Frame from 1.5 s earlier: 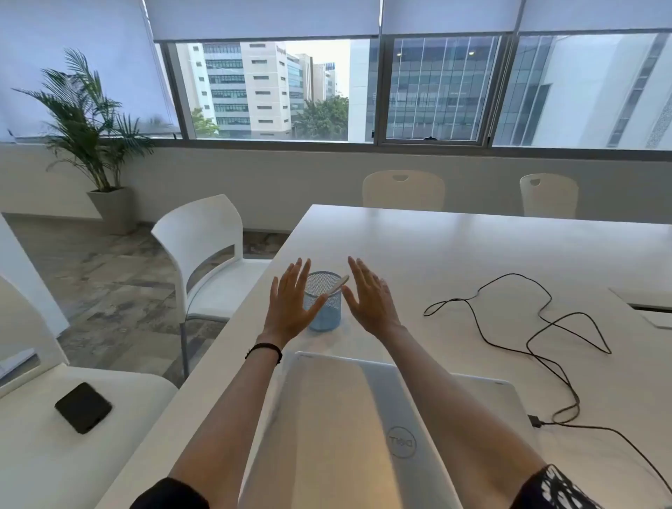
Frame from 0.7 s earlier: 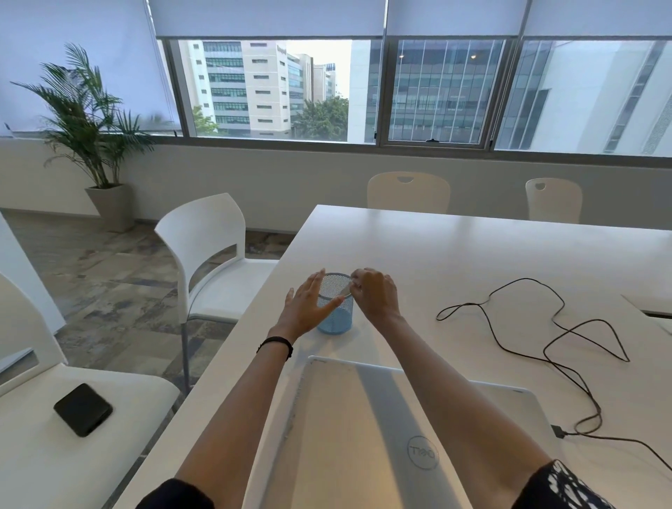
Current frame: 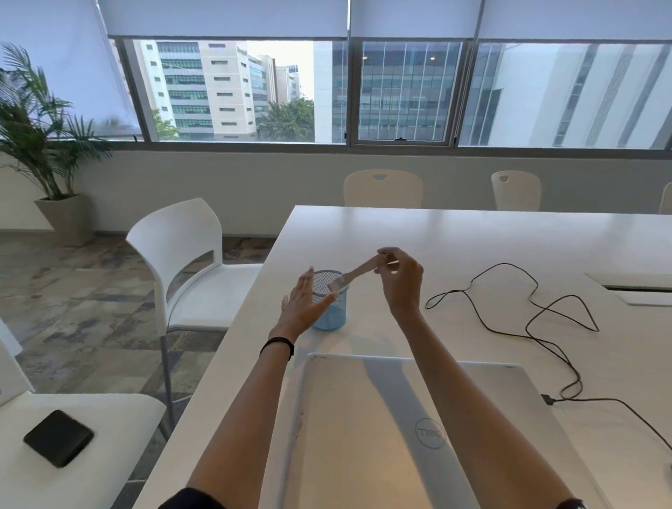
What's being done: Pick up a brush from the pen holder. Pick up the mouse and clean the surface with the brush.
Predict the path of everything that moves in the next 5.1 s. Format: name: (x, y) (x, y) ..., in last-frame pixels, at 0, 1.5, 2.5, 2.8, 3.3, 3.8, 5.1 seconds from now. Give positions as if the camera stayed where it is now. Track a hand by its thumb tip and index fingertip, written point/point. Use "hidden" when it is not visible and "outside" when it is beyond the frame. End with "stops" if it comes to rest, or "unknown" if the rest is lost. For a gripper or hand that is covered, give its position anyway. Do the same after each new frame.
wooden brush with pink-tipped bristles: (358, 272) outside outside outside outside outside outside
left hand: (335, 292)/(311, 266) (572, 395)/(565, 352) outside outside outside outside outside
right hand: (383, 259)/(380, 253) outside outside outside outside outside outside

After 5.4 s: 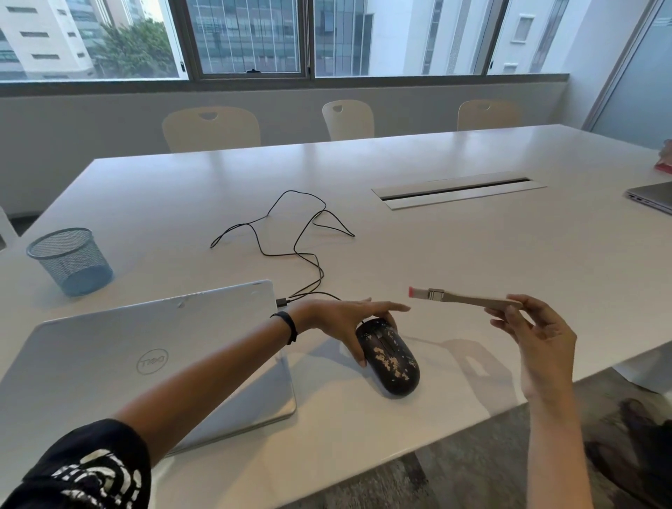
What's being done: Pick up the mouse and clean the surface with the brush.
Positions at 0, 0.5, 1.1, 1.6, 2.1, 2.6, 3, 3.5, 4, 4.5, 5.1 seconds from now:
wooden brush with pink-tipped bristles: (464, 300) (454, 326) (477, 372) (457, 388) (449, 416) (461, 431) (457, 424) (462, 429) (460, 434) (441, 434) (436, 448)
black wired computer mouse: (388, 357) (392, 368) (399, 402) (395, 428) (394, 444) (398, 448) (396, 445) (392, 441) (383, 442) stops
left hand: (366, 363)/(405, 309) (370, 372)/(410, 311) (375, 407)/(413, 336) (370, 430)/(414, 357) (370, 444)/(417, 370) (374, 450)/(420, 374) (373, 447)/(420, 373) (369, 443)/(415, 368) (361, 443)/(409, 369) stops
right hand: (507, 307)/(510, 295) (502, 320)/(505, 310) (519, 345)/(529, 332) (491, 347)/(495, 334) (476, 370)/(480, 360) (490, 382)/(493, 372) (489, 383)/(491, 369) (503, 389)/(507, 373) (506, 392)/(505, 376) (472, 387)/(476, 377) (459, 400)/(459, 392)

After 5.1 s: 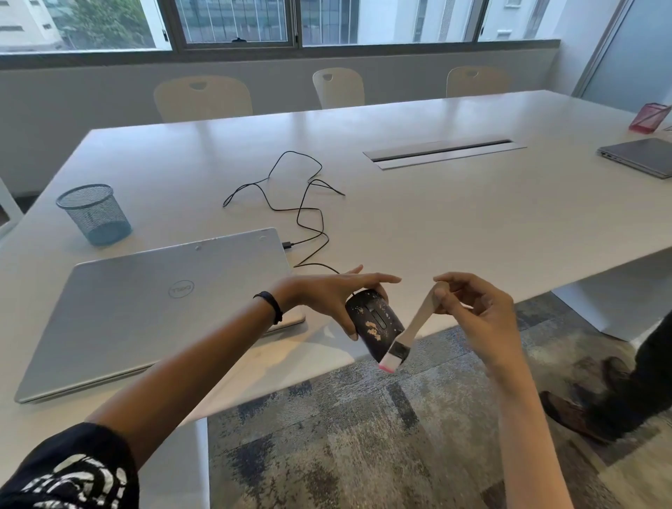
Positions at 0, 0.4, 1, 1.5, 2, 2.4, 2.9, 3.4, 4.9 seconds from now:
wooden brush with pink-tipped bristles: (416, 324) (431, 323) (449, 309) (449, 306) (453, 304) (454, 303) (458, 301) (459, 300) (435, 278)
black wired computer mouse: (377, 329) (377, 331) (379, 332) (379, 327) (383, 327) (385, 326) (385, 322) stops
left hand: (360, 335)/(398, 279) (359, 337)/(398, 281) (364, 340)/(403, 294) (365, 335)/(396, 302) (366, 334)/(400, 290) (370, 333)/(403, 299) (372, 328)/(401, 295) (372, 327)/(402, 294) (369, 325)/(404, 269)
right hand: (434, 290)/(433, 281) (462, 289)/(461, 278) (488, 281)/(491, 272) (492, 280)/(492, 271) (495, 279)/(496, 271) (498, 277)/(498, 268) (502, 275)/(502, 267) (498, 276)/(501, 269) (484, 274)/(488, 263)

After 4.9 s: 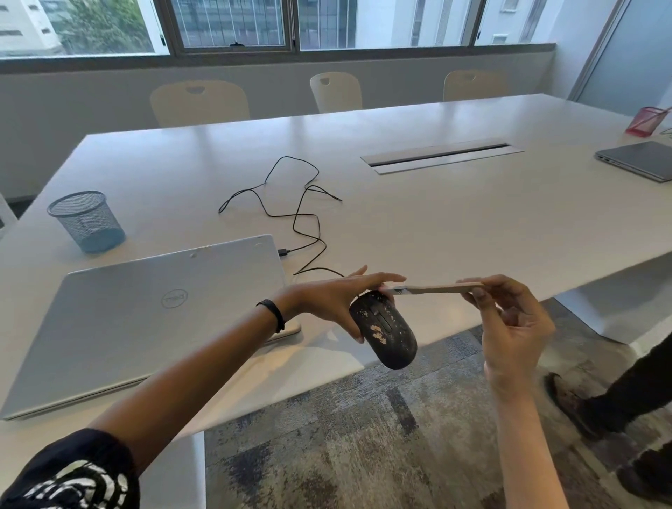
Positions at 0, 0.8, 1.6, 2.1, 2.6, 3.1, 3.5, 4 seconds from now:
wooden brush with pink-tipped bristles: (433, 289) (413, 292) (423, 296) (432, 308) (438, 304) (442, 311) (430, 311) (436, 321)
black wired computer mouse: (384, 330) (383, 332) (380, 328) (375, 332) (376, 332) (378, 332) (380, 334) (378, 343)
left hand: (366, 336)/(401, 277) (364, 340)/(402, 277) (361, 335)/(399, 276) (358, 339)/(396, 292) (361, 337)/(391, 303) (364, 338)/(394, 303) (367, 339)/(397, 304) (362, 348)/(395, 314)
right hand: (482, 284)/(486, 273) (456, 293)/(459, 281) (466, 300)/(468, 289) (477, 305)/(480, 292) (484, 305)/(488, 291) (490, 309)/(495, 294) (481, 309)/(484, 295) (464, 314)/(466, 295)

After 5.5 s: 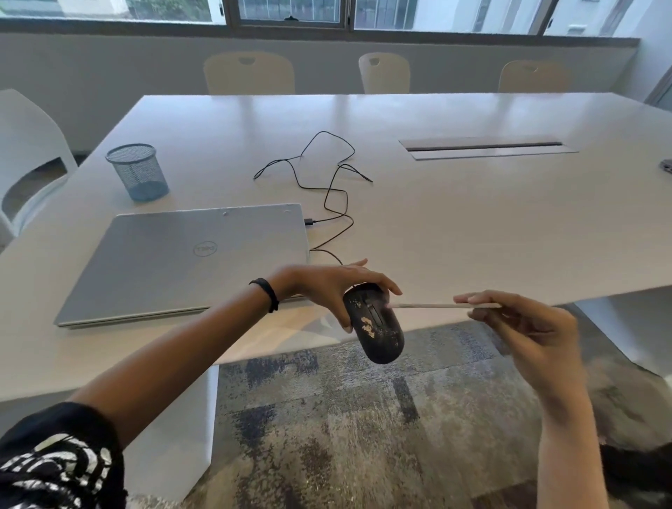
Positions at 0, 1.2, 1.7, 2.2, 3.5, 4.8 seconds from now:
wooden brush with pink-tipped bristles: (443, 305) (461, 327) (459, 317) (463, 328) (441, 317) (438, 312)
black wired computer mouse: (374, 323) (380, 326) (386, 328) (388, 325) (392, 329) (395, 332)
left hand: (358, 329)/(398, 291) (368, 331)/(403, 293) (373, 334)/(409, 297) (375, 331)/(411, 292) (379, 337)/(417, 297) (380, 337)/(419, 299)
right hand: (472, 310)/(469, 298) (495, 321)/(488, 308) (489, 316)/(482, 298) (504, 322)/(489, 308) (462, 313)/(450, 299) (463, 284)/(463, 280)

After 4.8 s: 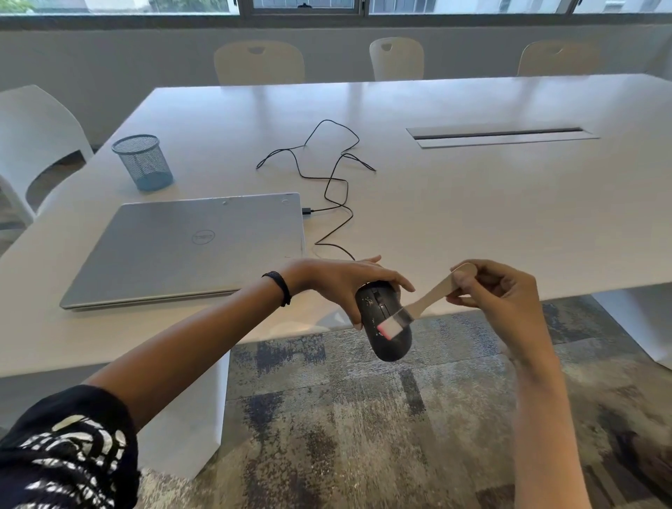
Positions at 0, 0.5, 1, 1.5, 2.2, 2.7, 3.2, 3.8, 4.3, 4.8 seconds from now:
wooden brush with pink-tipped bristles: (425, 301) (418, 290) (422, 313) (427, 306) (426, 326) (401, 289) (405, 308) (412, 298) (419, 320) (391, 317)
right hand: (452, 273)/(450, 269) (445, 265)/(445, 261) (448, 284)/(445, 284) (455, 284)/(452, 278) (454, 304)/(448, 295) (431, 292)/(427, 275) (443, 303)/(431, 291) (443, 299)/(437, 287) (454, 317)/(441, 303) (420, 327)/(403, 318)

